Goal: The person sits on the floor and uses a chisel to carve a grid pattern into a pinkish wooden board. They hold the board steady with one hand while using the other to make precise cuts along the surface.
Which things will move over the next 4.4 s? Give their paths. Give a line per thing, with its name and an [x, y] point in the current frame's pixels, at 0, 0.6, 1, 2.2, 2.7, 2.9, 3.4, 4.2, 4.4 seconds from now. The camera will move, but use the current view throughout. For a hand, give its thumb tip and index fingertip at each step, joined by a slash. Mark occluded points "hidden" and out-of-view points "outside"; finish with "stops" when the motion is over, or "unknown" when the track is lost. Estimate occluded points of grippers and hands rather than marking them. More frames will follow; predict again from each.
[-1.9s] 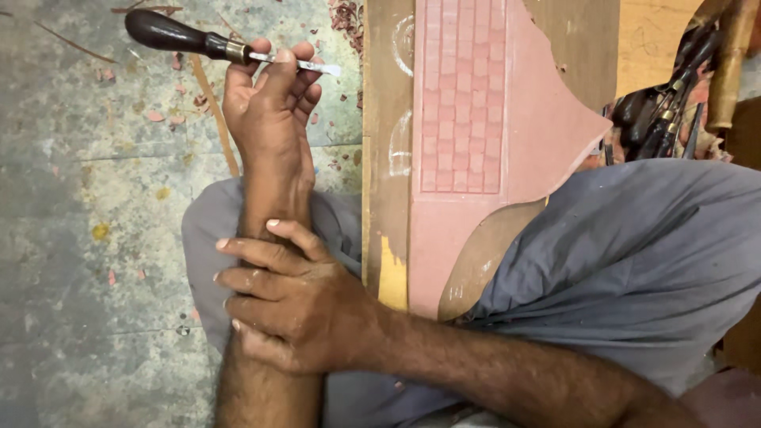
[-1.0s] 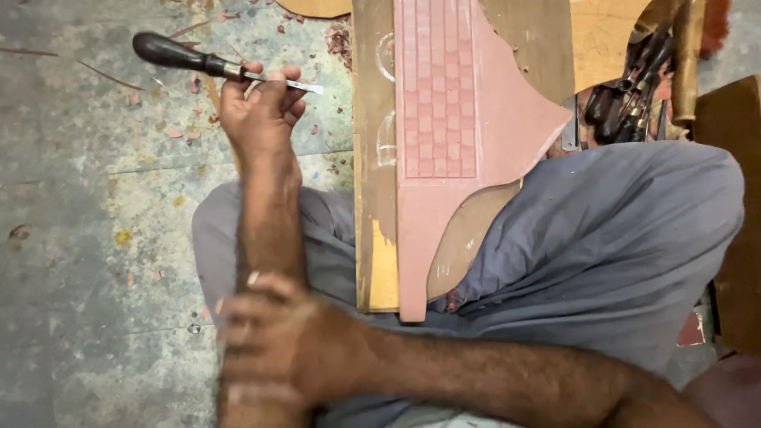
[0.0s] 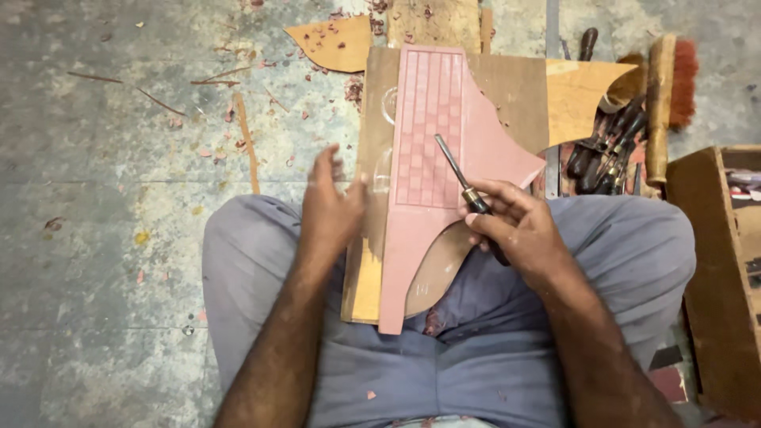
chisel with dark wooden handle: [473, 200] [472, 172] [449, 165] [393, 183] [389, 177] [390, 178] [388, 173] [385, 170] [383, 167]
pink carved board on plywood backing: [445, 160] [436, 146] [421, 123] [402, 127] [404, 127] [404, 126] [406, 123] stops
left hand: [362, 175]/[333, 140] [355, 132]/[358, 107] [336, 98]/[336, 83] [380, 159]/[334, 116] [378, 155]/[335, 117] [378, 157]/[334, 117] [378, 151]/[336, 118] [373, 148]/[331, 118] [373, 146]/[331, 113]
right hand: [471, 223]/[467, 187] [476, 198]/[476, 161] [454, 190]/[459, 157] [400, 206]/[399, 183] [397, 203]/[393, 175] [396, 204]/[393, 177] [394, 201]/[393, 173] [393, 198]/[392, 170] [388, 193]/[388, 167]

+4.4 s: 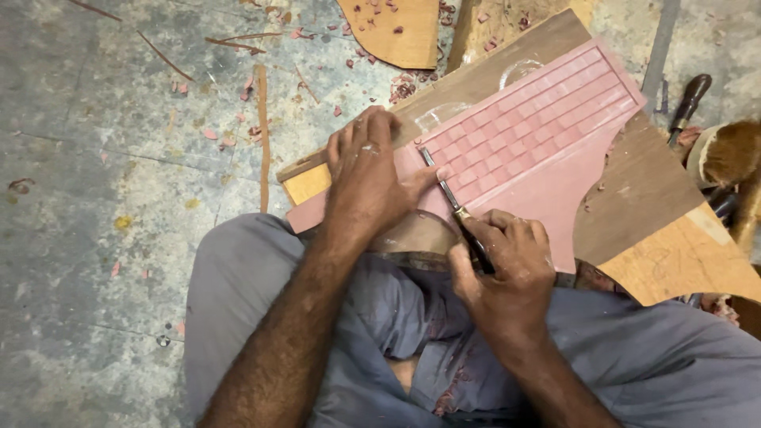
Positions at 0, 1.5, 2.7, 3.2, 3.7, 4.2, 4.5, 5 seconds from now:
chisel with dark wooden handle: [461, 215] [466, 217] [471, 220] [472, 218] [470, 215] [469, 215] [472, 220] [475, 224]
left hand: [445, 179]/[395, 123] [455, 185]/[386, 97] [413, 131]/[375, 91] [455, 185]/[385, 98] [453, 182]/[386, 98] [452, 182]/[383, 98] [452, 187]/[386, 100] [454, 190]/[387, 97]
right hand: [459, 248]/[470, 219] [471, 252]/[479, 221] [477, 251]/[484, 223] [479, 249]/[486, 221] [475, 245]/[482, 216] [474, 246]/[481, 217] [476, 252]/[483, 224] [475, 258]/[486, 228]

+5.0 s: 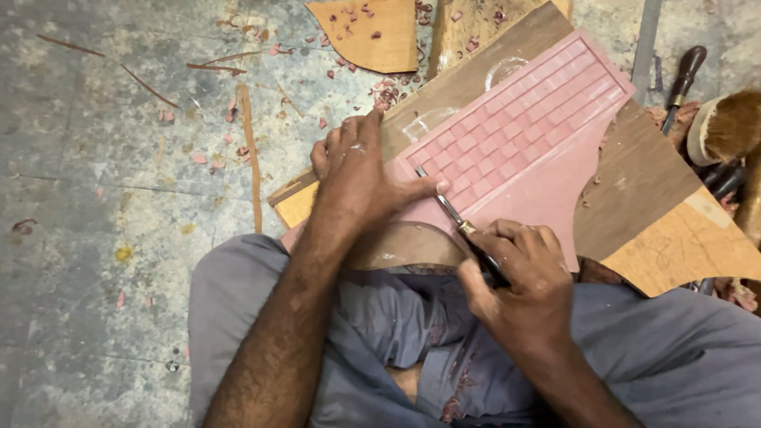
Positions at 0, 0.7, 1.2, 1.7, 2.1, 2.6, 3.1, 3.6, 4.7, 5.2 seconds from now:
chisel with dark wooden handle: [466, 228] [461, 222] [464, 223] [462, 219] [465, 221] [514, 215] [513, 256] [499, 264] [487, 254] [495, 260]
left hand: [445, 194]/[371, 106] [442, 186]/[375, 108] [446, 188]/[372, 111] [442, 183]/[373, 111] [446, 184]/[376, 107] [372, 124]/[355, 109] [469, 232]/[399, 141] [473, 230]/[389, 138] [467, 218]/[394, 136] [471, 224]/[393, 138]
right hand: [470, 262]/[477, 232] [463, 256]/[470, 225] [471, 258]/[478, 227] [471, 250]/[475, 221] [472, 253]/[480, 227] [522, 240]/[531, 214] [525, 283]/[533, 258] [508, 294]/[516, 265] [490, 287]/[499, 261] [498, 292]/[508, 263]

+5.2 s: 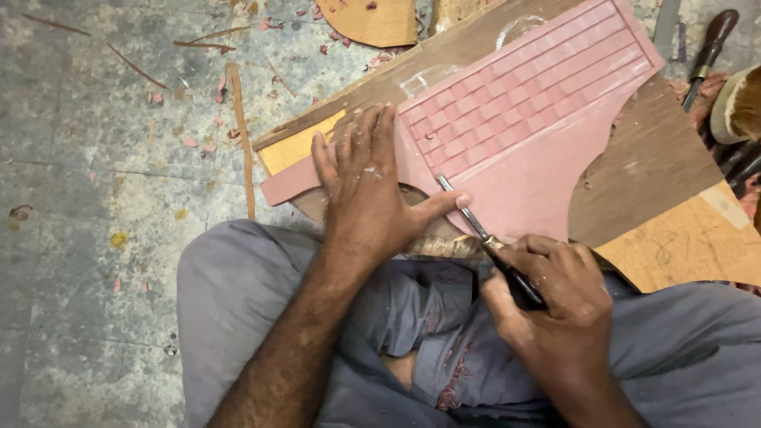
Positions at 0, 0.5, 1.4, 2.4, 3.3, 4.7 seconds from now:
chisel with dark wooden handle: [492, 245] [477, 223] [481, 235] [480, 231] [478, 232] [469, 219]
left hand: [467, 205]/[383, 109] [456, 184]/[384, 106] [460, 196]/[384, 107] [460, 185]/[380, 98] [459, 187]/[383, 106] [452, 177]/[381, 103]
right hand: [494, 280]/[507, 249] [479, 258]/[490, 227] [479, 268]/[490, 235] [485, 265]/[496, 236] [481, 264]/[492, 233] [471, 251]/[480, 223]

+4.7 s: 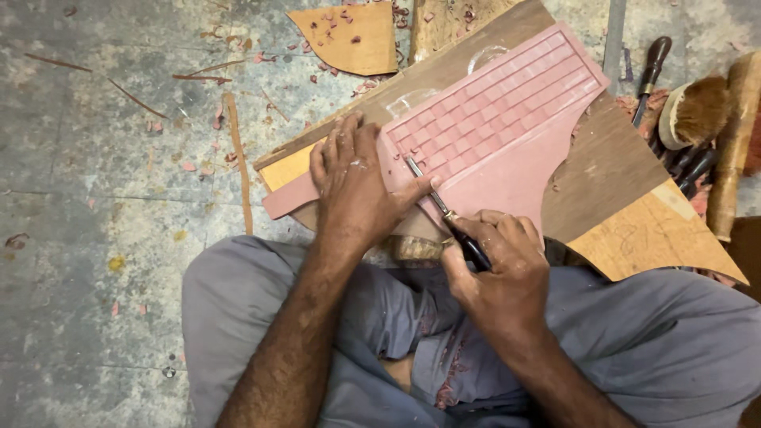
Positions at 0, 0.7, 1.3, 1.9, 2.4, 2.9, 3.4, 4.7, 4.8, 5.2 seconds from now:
chisel with dark wooden handle: [449, 218] [447, 211] [439, 201] [458, 227] [455, 224] [445, 210] [462, 226] [449, 211] [451, 214] [443, 204]
right hand: [453, 246]/[460, 220] [452, 239]/[456, 212] [446, 229]/[451, 204] [460, 259]/[467, 227] [457, 257]/[466, 228] [450, 240]/[456, 213] [468, 253]/[470, 227] [456, 238]/[460, 213] [458, 240]/[460, 215] [450, 231]/[454, 205]

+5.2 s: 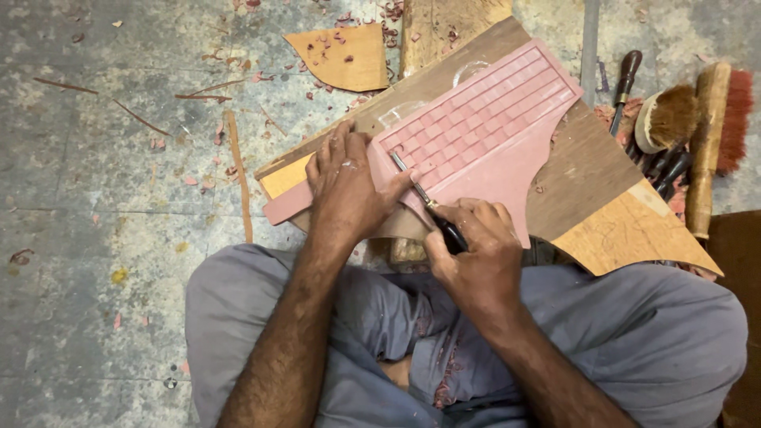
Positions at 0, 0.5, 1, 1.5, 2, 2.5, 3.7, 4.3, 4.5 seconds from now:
left hand: [413, 179]/[362, 136] [418, 185]/[363, 137] [412, 180]/[364, 136] [414, 184]/[363, 138] [415, 178]/[363, 135] [411, 172]/[362, 135] [410, 165]/[353, 126] [387, 155]/[348, 130] [415, 183]/[345, 121]
right hand: [438, 230]/[440, 207] [438, 242]/[442, 216] [437, 232]/[439, 208] [438, 232]/[440, 208] [440, 229]/[441, 205] [433, 223]/[434, 200] [430, 217]/[432, 195] [437, 228]/[439, 206] [436, 235]/[436, 211]

